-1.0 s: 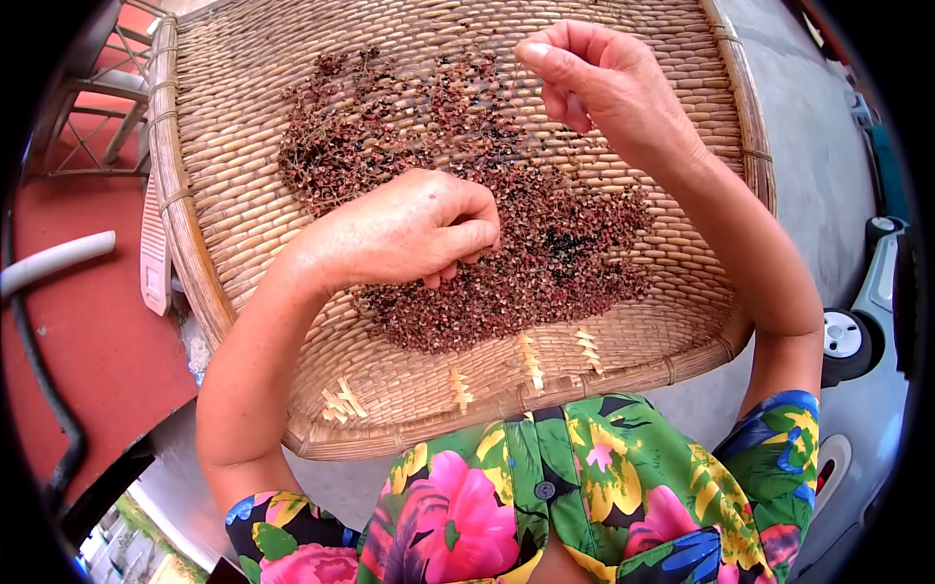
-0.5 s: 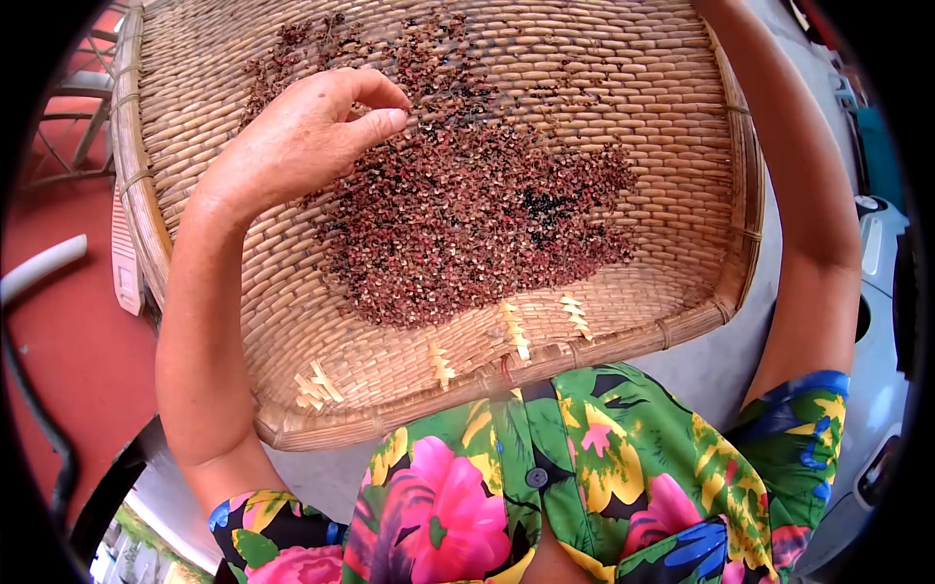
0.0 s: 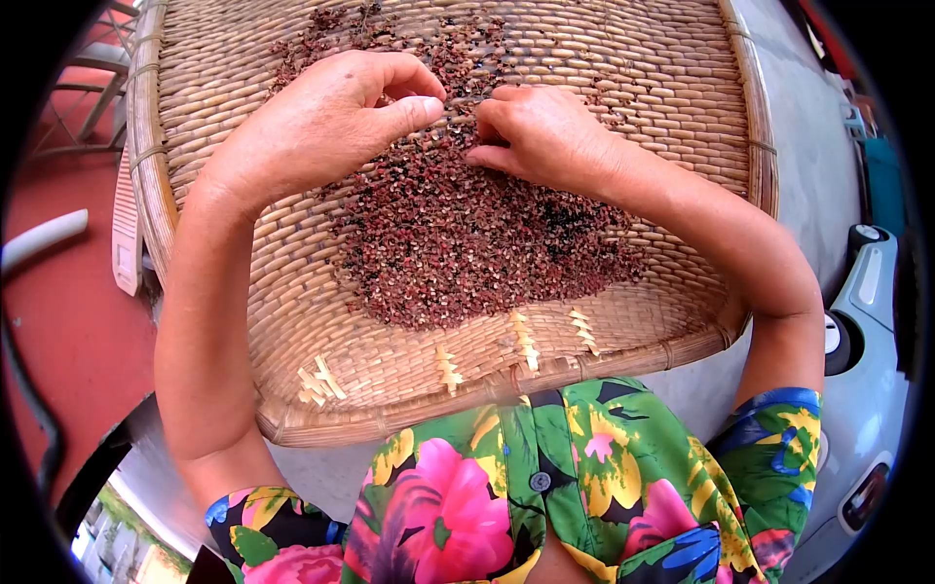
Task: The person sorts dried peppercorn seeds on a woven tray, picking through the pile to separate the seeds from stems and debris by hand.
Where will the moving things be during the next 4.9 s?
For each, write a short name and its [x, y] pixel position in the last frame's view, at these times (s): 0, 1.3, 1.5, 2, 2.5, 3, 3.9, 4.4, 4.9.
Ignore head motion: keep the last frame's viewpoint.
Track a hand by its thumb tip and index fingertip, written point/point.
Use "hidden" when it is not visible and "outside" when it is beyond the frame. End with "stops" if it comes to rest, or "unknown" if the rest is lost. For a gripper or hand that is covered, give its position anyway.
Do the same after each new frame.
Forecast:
dried peppercorn sprig: hidden hidden hidden hidden hidden [456, 27] [441, 28] [445, 27] [434, 38]
left hand: [436, 115]/[438, 103] [479, 92]/[487, 124] [470, 86]/[479, 120] outside outside outside [417, 12]/[434, 16] [421, 18]/[418, 8] [422, 22]/[436, 21]
right hand: [486, 150]/[500, 132] [492, 81]/[507, 111] [487, 93]/[509, 122] [453, 87]/[443, 66] [327, 165]/[328, 135] [455, 22]/[473, 42] [457, 9]/[460, 42] [462, 12]/[456, 29] [463, 20]/[468, 14]

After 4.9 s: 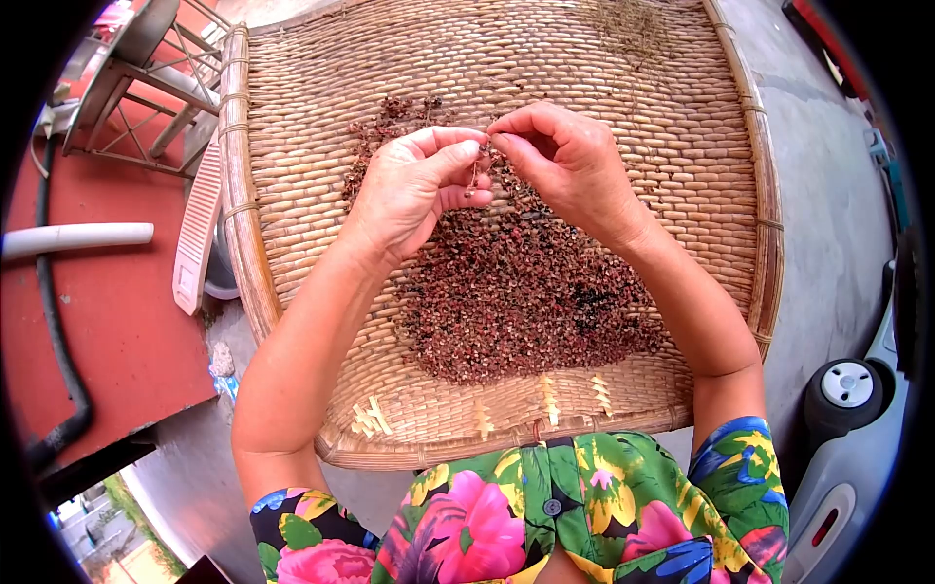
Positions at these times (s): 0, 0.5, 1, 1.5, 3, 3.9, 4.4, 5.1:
dried peppercorn sprig: [481, 155] [490, 152] [499, 162] [522, 157] [528, 161] [533, 181] hidden hidden
left hand: [471, 142]/[482, 137] [485, 148]/[489, 139] [492, 150]/[492, 131] [506, 160]/[525, 162] [505, 156]/[525, 164] [507, 179]/[519, 165] [437, 98]/[529, 142] [496, 152]/[533, 169]
right hand: [502, 143]/[505, 135] [507, 112]/[518, 138] [516, 160]/[505, 157] [531, 154]/[537, 161] [533, 167]/[541, 180] [546, 182]/[558, 201] outside [532, 174]/[525, 169]

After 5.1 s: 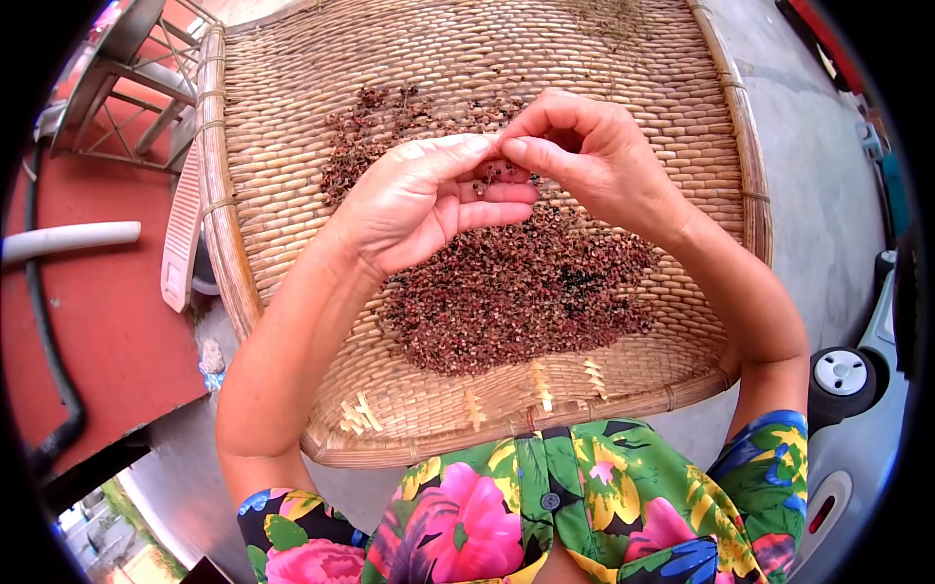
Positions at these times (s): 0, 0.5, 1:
left hand: [476, 130]/[516, 147] [443, 109]/[515, 143] [483, 141]/[511, 170]

